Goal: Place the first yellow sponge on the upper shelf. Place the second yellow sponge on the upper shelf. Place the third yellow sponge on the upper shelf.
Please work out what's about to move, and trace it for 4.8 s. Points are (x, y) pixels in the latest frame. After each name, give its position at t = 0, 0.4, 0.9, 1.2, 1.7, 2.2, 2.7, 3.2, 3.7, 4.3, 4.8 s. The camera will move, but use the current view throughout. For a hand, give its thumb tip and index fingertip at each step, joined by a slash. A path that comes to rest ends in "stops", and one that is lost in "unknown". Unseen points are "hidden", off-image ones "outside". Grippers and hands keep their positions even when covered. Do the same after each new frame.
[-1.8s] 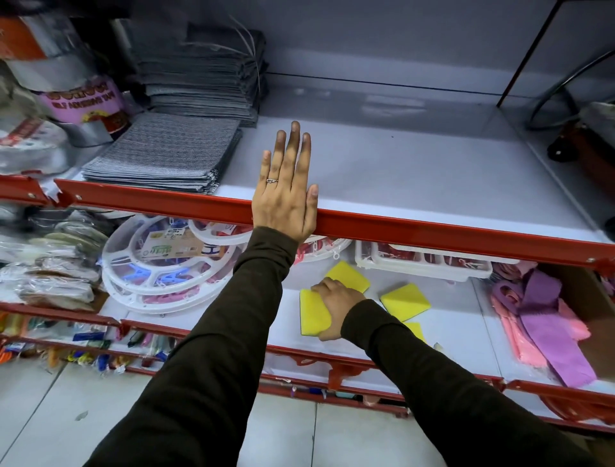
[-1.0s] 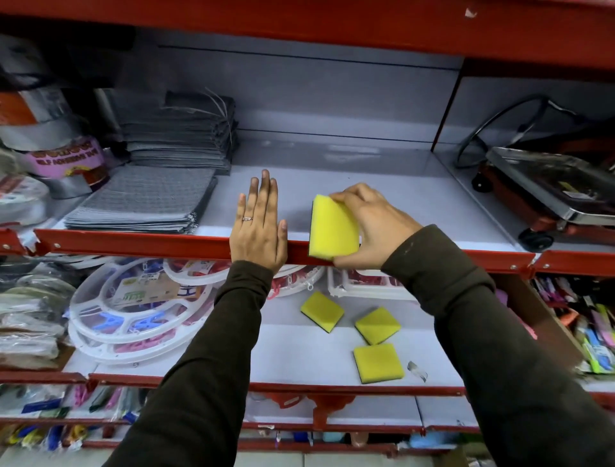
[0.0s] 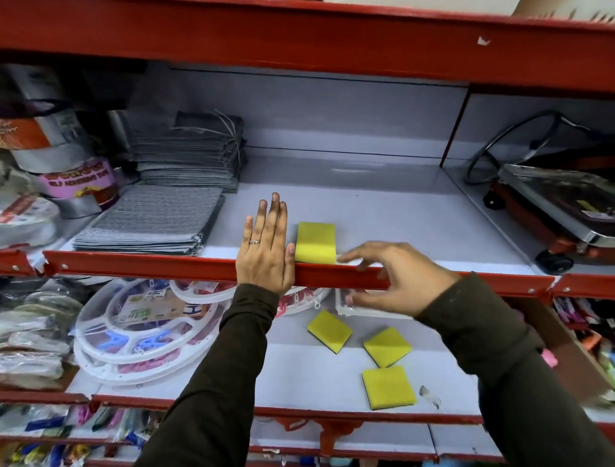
yellow sponge: (330, 330) (330, 330) (322, 330) (324, 336) (327, 350) (346, 309) (361, 240) (362, 245) stops
yellow sponge: (388, 387) (388, 387) (388, 387) (388, 387) (388, 387) (388, 387) (388, 387) (388, 387) (388, 387) (382, 385) (391, 361)
right hand: (348, 305)/(336, 266) (352, 343)/(325, 313) (326, 321)/(316, 310) (329, 323)/(322, 311) (337, 373)/(325, 326) (354, 338)/(346, 280) (360, 261)/(358, 215) (371, 268)/(367, 214) (377, 387)/(398, 345) (369, 398)/(405, 361) (392, 395)/(398, 331)

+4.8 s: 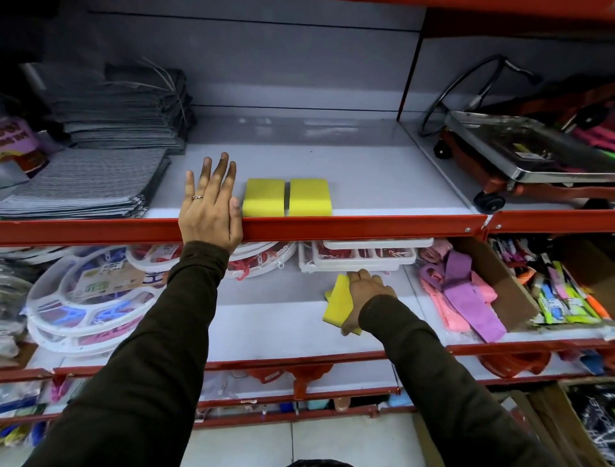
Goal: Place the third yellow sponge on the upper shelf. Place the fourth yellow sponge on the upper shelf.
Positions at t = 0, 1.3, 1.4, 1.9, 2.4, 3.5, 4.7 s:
yellow sponge: (341, 304) (352, 195) stops
yellow sponge: (330, 296) (330, 296) (330, 296) (330, 296) (337, 293) (368, 191) (399, 196)
left hand: (232, 193)/(224, 161) (232, 193)/(226, 163) (232, 194)/(226, 163) (230, 194)/(225, 160) (230, 194)/(228, 161) (231, 192)/(225, 165) (249, 201)/(249, 182)
right hand: (343, 334)/(351, 278) (362, 213)/(351, 178) (360, 236)/(350, 208) (336, 300)/(351, 284) (332, 311)/(354, 283) (366, 226)/(365, 159) (332, 212)/(315, 194)

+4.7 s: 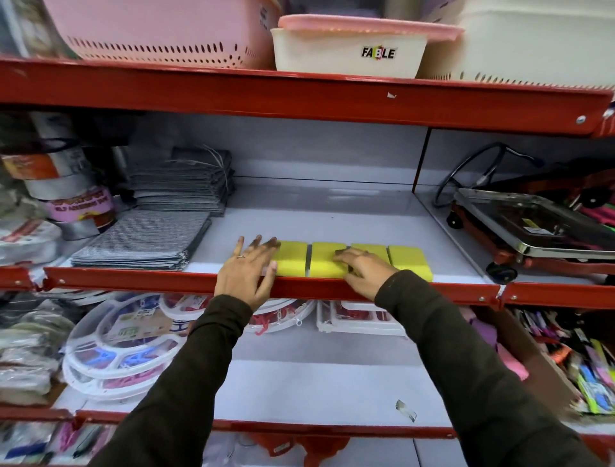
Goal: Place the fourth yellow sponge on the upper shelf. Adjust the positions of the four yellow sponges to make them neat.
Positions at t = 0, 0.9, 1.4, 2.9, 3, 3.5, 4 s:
yellow sponge: (371, 257) (371, 257) (371, 257) (361, 263) stops
yellow sponge: (410, 263) (410, 263) (410, 263) (398, 265) stops
left hand: (275, 262)/(276, 244) (296, 288)/(284, 266) (298, 291)/(283, 270) (387, 302)/(365, 270) (388, 303)/(366, 271) (385, 305)/(365, 267) (348, 298)/(325, 256)
right hand: (348, 275)/(334, 257) (338, 289)/(325, 271) (333, 296)/(324, 270) (395, 303)/(391, 272) (396, 303)/(391, 272) (397, 303)/(390, 272) (378, 300)/(369, 267)

